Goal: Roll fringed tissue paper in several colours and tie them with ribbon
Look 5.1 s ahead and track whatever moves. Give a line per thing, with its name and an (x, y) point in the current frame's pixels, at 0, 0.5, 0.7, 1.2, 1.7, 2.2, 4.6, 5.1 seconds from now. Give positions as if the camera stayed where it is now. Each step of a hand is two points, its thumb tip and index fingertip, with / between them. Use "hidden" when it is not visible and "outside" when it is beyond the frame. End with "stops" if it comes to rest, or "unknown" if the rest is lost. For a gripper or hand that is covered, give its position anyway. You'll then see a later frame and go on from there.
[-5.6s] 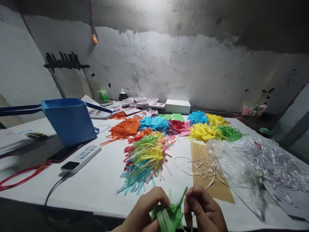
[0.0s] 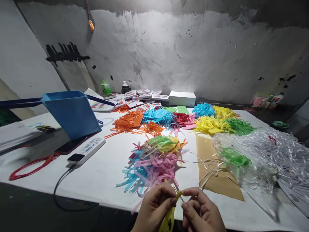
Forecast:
yellow tissue tassel: (168, 218) (169, 221) (170, 213) (228, 176) (232, 178) stops
pink tissue tassel: (160, 168) (160, 168) (160, 168) (160, 168) (158, 162) (153, 132) (246, 194) (246, 194)
green tissue tassel: (159, 143) (159, 143) (159, 143) (159, 143) (159, 143) (159, 143) (153, 141) (140, 137)
yellow tissue tassel: (173, 144) (173, 144) (173, 144) (173, 144) (173, 144) (173, 144) (174, 143) (150, 131)
white ribbon: hidden hidden hidden (201, 161) (205, 169) (204, 172) (203, 168) (201, 167)
left hand: (177, 198)/(175, 201) (180, 204)/(178, 207) (181, 201)/(183, 202) (156, 153)/(156, 158) (188, 161)/(188, 161) (162, 143)/(161, 142) (176, 151)/(178, 147) (149, 124)/(147, 120)

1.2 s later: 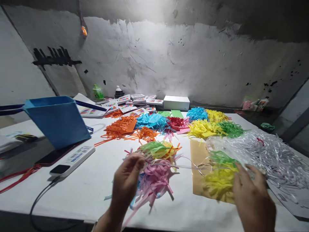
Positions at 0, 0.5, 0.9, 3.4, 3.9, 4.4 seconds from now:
pink tissue tassel: (154, 177) (150, 169) (143, 140) (237, 198) stops
red tissue tassel: hidden hidden hidden hidden (151, 151) (151, 144)
green tissue tassel: (154, 149) (154, 149) (154, 149) (145, 148) (132, 144) (116, 152)
yellow tissue tassel: (167, 150) (167, 150) (167, 150) (167, 149) (143, 138) (126, 145)
white ribbon: (193, 167) (198, 174) (197, 178) (196, 173) stops
left hand: (147, 161)/(147, 166) (181, 167)/(181, 168) (151, 151)/(150, 151) (170, 158)/(172, 153) (141, 131)/(140, 126) (154, 137)/(155, 139)
right hand: (224, 175)/(222, 167) (199, 188)/(195, 192) (196, 196)/(193, 196) (190, 184)/(187, 186) (192, 188)/(190, 188) (191, 190)/(189, 190)

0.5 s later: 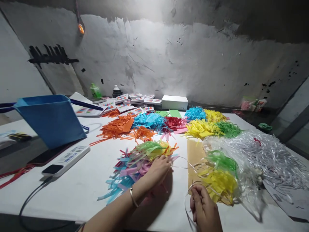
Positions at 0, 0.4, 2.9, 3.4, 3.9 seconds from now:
pink tissue tassel: (145, 170) (135, 140) (232, 200) stops
red tissue tassel: hidden hidden hidden (147, 152) (146, 144)
green tissue tassel: (149, 149) (149, 149) (140, 148) (127, 144) (110, 152)
yellow tissue tassel: (163, 150) (163, 150) (163, 149) (138, 138) (120, 145)
left hand: (176, 168)/(176, 169) (142, 152)/(140, 152) (165, 158)/(168, 154) (137, 131)/(136, 126) (150, 137)/(151, 140)
right hand: (194, 189)/(190, 193) (191, 198)/(188, 198) (185, 185)/(182, 187) (187, 189)/(186, 189) (186, 191)/(184, 191)

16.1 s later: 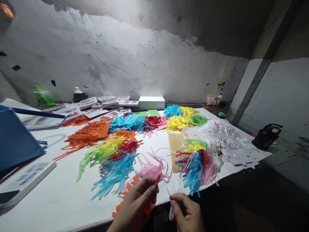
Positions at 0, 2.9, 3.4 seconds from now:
orange tissue tassel: (133, 193) hidden (170, 155)
green tissue tassel: (93, 158) (77, 140) (105, 179)
yellow tissue tassel: (109, 149) (87, 141) (97, 161)
left hand: (159, 186)/(159, 186) (79, 129)/(80, 128) (129, 159)/(129, 161)

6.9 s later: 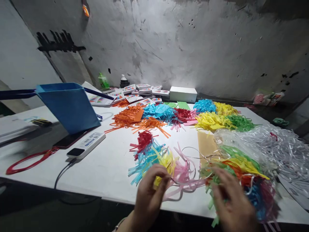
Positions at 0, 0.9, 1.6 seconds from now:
yellow tissue tassel: (163, 166) (165, 206) (170, 211)
left hand: (166, 176)/(167, 180) (172, 185)/(171, 184) (174, 186)/(170, 187)

